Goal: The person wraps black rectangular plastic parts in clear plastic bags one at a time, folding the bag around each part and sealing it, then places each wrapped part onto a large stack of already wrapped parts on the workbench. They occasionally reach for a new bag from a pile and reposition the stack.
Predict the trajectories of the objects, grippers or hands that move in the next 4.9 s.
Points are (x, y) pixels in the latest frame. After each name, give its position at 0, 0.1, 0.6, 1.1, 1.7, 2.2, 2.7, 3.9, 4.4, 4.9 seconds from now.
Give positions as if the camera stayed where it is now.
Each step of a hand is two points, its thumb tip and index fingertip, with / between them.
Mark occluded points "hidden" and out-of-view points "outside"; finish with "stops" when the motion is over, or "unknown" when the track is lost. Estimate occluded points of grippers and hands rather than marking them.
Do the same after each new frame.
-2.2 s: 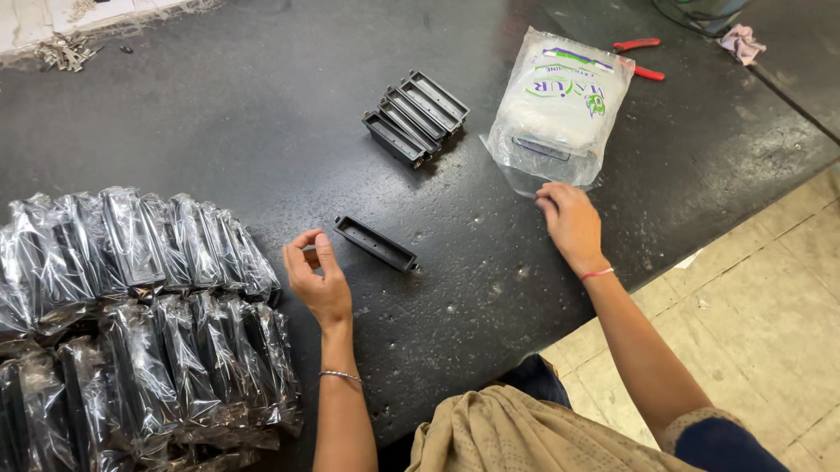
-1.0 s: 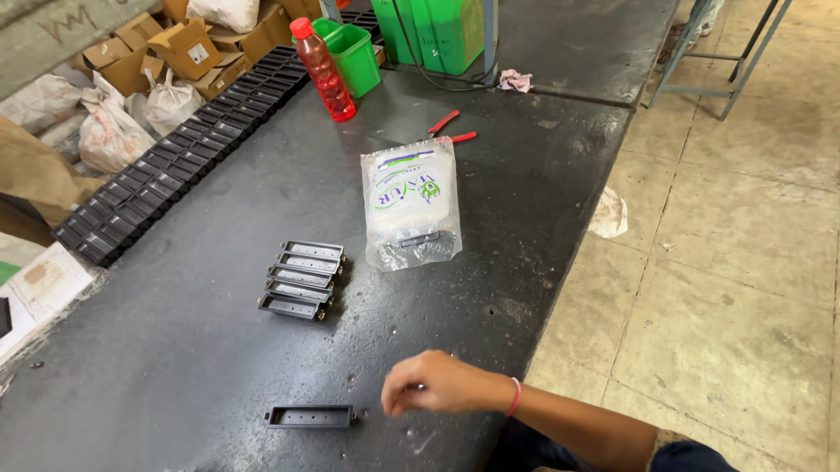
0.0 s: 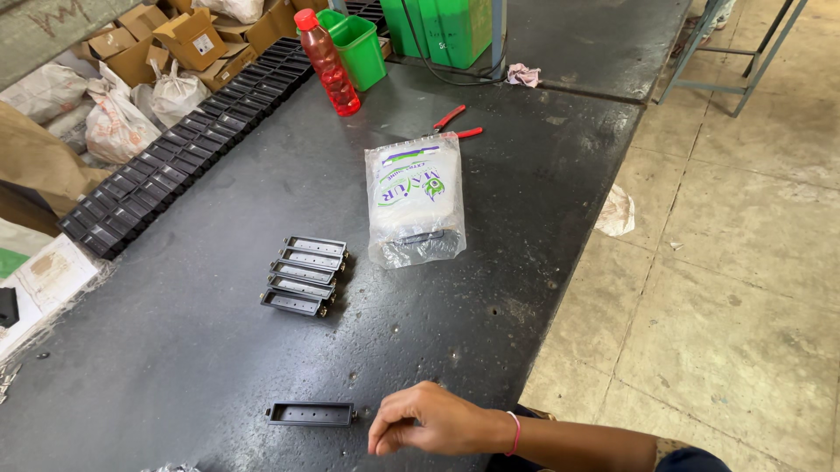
clear plastic bag: hidden (395, 452) outside (419, 463) (420, 462) outside outside (399, 372) (393, 413) outside
left hand: (375, 445)/(379, 444) (375, 443)/(379, 442) outside (364, 468)/(361, 470) (360, 467)/(369, 455) (350, 463)/(366, 465) (329, 470)/(348, 471) (456, 427)/(467, 432) outside/(353, 462) outside
right hand: (381, 452)/(378, 448) (382, 444)/(377, 446) (384, 439)/(395, 450) (412, 414)/(414, 418) (409, 397)/(440, 411) (416, 430)/(400, 438) (432, 405)/(452, 417) (357, 412)/(356, 367) outside/(335, 413) outside/(371, 459)

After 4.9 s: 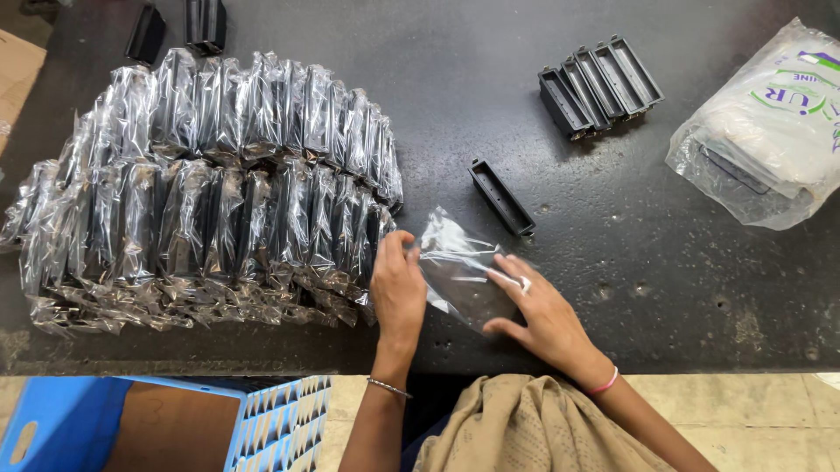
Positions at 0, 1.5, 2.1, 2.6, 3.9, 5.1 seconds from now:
black rectangular plastic part: (503, 199) (582, 286) (524, 263) (519, 260) (503, 288) (500, 282)
clear plastic bag: (462, 269) (448, 252) (498, 256) (507, 256) (509, 285) (505, 287)
left hand: (419, 251)/(411, 239) (495, 263)/(484, 240) (551, 289)/(543, 255) (564, 294)/(557, 259) (509, 277)/(484, 248) (509, 247)/(493, 246)
right hand: (487, 330)/(490, 269) (633, 285)/(627, 292) (553, 292)/(545, 292) (548, 291)/(543, 265) (601, 287)/(591, 278) (569, 285)/(561, 271)

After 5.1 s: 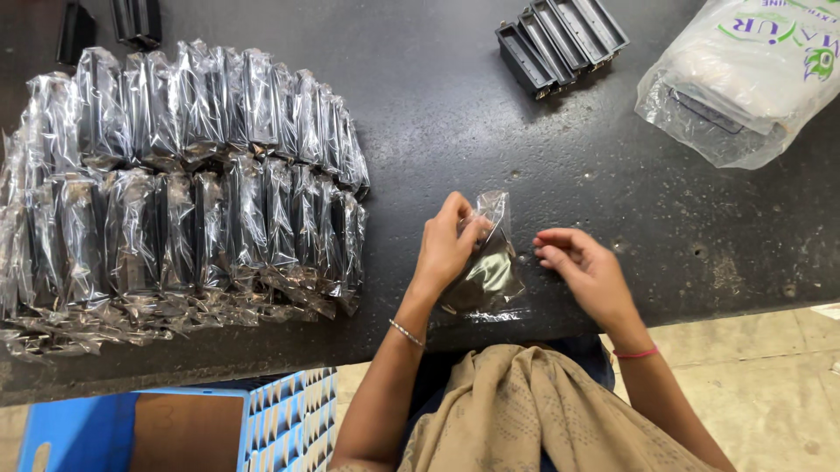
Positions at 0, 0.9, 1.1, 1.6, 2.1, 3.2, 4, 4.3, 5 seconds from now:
black rectangular plastic part: (478, 256) (494, 252) (488, 267) (494, 270) (493, 283) (485, 275) stops
clear plastic bag: (486, 260) (494, 247) (488, 259) (495, 263) (496, 275) (491, 268) stops
left hand: (485, 218)/(469, 219) (461, 275)/(419, 209) (486, 256)/(477, 244) (498, 261)/(483, 241) (501, 264)/(480, 238) (494, 267)/(475, 236) (480, 267)/(491, 236) (481, 268)/(491, 241) (485, 266)/(481, 239)
right hand: (549, 250)/(540, 236) (522, 245)/(516, 224) (516, 256)/(509, 234) (519, 264)/(509, 242) (515, 275)/(503, 254) (507, 246)/(491, 228) (506, 243)/(499, 241) (515, 257)/(500, 247) (497, 246)/(496, 230)

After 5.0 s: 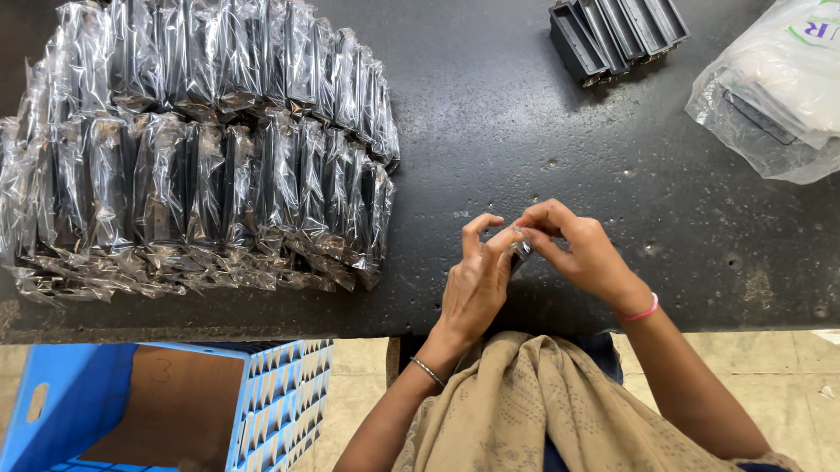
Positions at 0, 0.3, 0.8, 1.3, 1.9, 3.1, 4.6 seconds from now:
black rectangular plastic part: (513, 260) (515, 260) (514, 259) (520, 241) (311, 141) hidden hidden
clear plastic bag: (516, 254) (517, 255) (516, 255) (521, 237) (311, 134) hidden hidden
left hand: (510, 254)/(511, 226) (506, 254)/(515, 225) (509, 256)/(517, 233) (526, 247)/(512, 213) (332, 163)/(286, 121) (502, 221)/(492, 191) (521, 241)/(519, 220)
right hand: (525, 235)/(525, 219) (527, 232)/(527, 223) (529, 251)/(519, 234) (538, 238)/(536, 221) (551, 223)/(544, 202) (677, 172)/(677, 158) (809, 74)/(817, 77)

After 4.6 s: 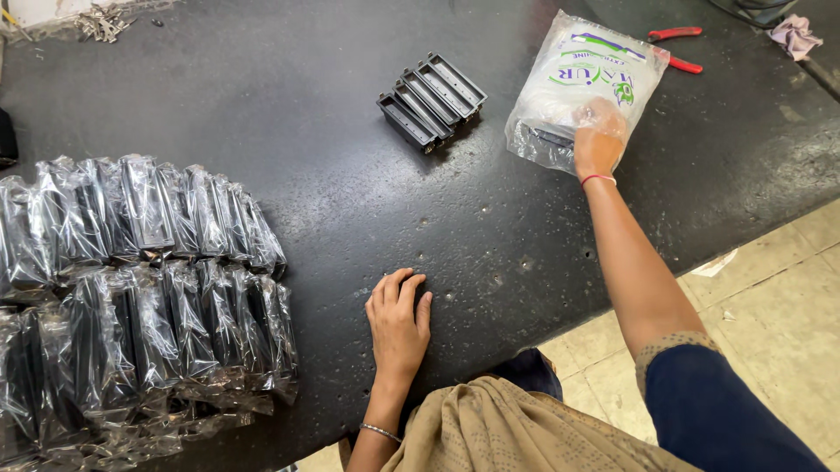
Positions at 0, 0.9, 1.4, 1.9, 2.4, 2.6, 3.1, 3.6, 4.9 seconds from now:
clear plastic bag: hidden (475, 229) (438, 312) (389, 316) (381, 323) (384, 322) (382, 320) (405, 325) (421, 327)
clear plastic bag: hidden (532, 177) (520, 219) (560, 222) (586, 116) hidden hidden hidden hidden
left hand: (428, 295)/(419, 277) (454, 280)/(410, 248) (393, 290)/(384, 266) (330, 309)/(328, 292) (335, 306)/(339, 293) (335, 306)/(340, 294) (340, 302)/(344, 290) (338, 312)/(333, 302) (385, 289)/(389, 298)
right hand: (579, 102)/(584, 102) (454, 279)/(467, 275) (473, 253)/(474, 242) (517, 212)/(521, 207) (597, 81)/(611, 64) (580, 37)/(608, 28) (506, 157)/(507, 143) (417, 279)/(404, 256) (413, 282)/(420, 286)

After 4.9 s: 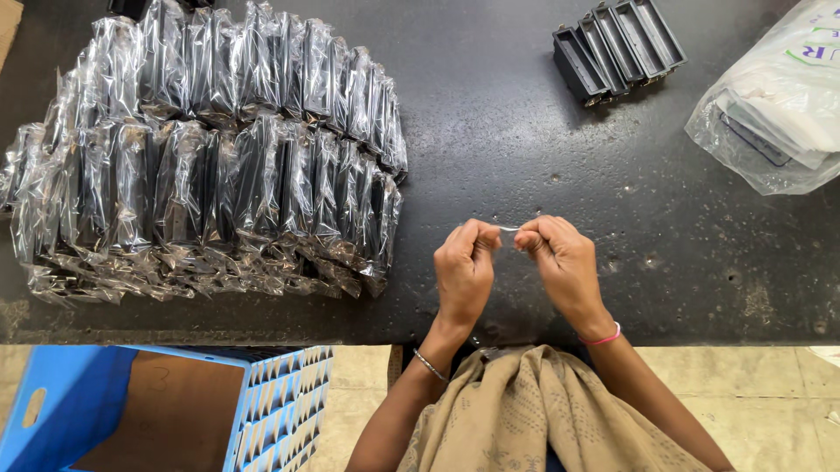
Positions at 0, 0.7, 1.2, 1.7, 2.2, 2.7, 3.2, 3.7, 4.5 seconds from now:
clear plastic bag: (512, 279) (518, 290) (520, 291) (522, 288) (524, 287) (527, 290) (522, 290) (531, 288) (510, 301)
left hand: (492, 230)/(492, 240) (500, 233)/(501, 239) (507, 229)/(515, 219) (512, 228)/(515, 239) (510, 228)/(520, 233) (509, 222)/(509, 239) (514, 228)/(515, 234) (504, 219)/(501, 237) (501, 231)/(506, 219)
right hand: (520, 234)/(525, 241) (524, 234)/(526, 239) (531, 231)/(530, 244) (536, 225)/(533, 243) (540, 225)/(532, 230) (542, 222)/(533, 236) (544, 224)/(538, 235) (551, 228)/(540, 238) (550, 223)/(547, 237)

